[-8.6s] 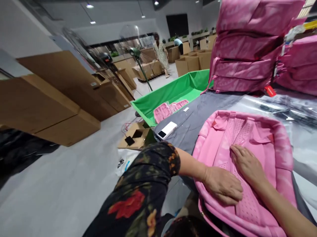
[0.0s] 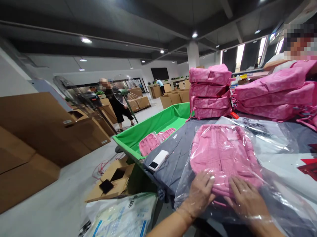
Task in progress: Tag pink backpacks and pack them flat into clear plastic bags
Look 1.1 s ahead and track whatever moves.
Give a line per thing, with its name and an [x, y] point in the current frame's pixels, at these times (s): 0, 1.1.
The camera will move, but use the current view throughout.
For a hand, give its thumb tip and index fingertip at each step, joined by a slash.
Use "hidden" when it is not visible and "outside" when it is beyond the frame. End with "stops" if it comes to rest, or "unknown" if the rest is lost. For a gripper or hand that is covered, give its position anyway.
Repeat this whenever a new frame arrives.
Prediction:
right hand: [229, 192]/[226, 182] [269, 232]/[270, 218]

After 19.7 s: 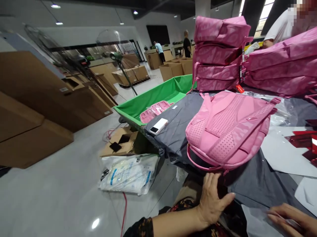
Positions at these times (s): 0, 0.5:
left hand: [230, 191]/[221, 173] [231, 189]/[225, 181]

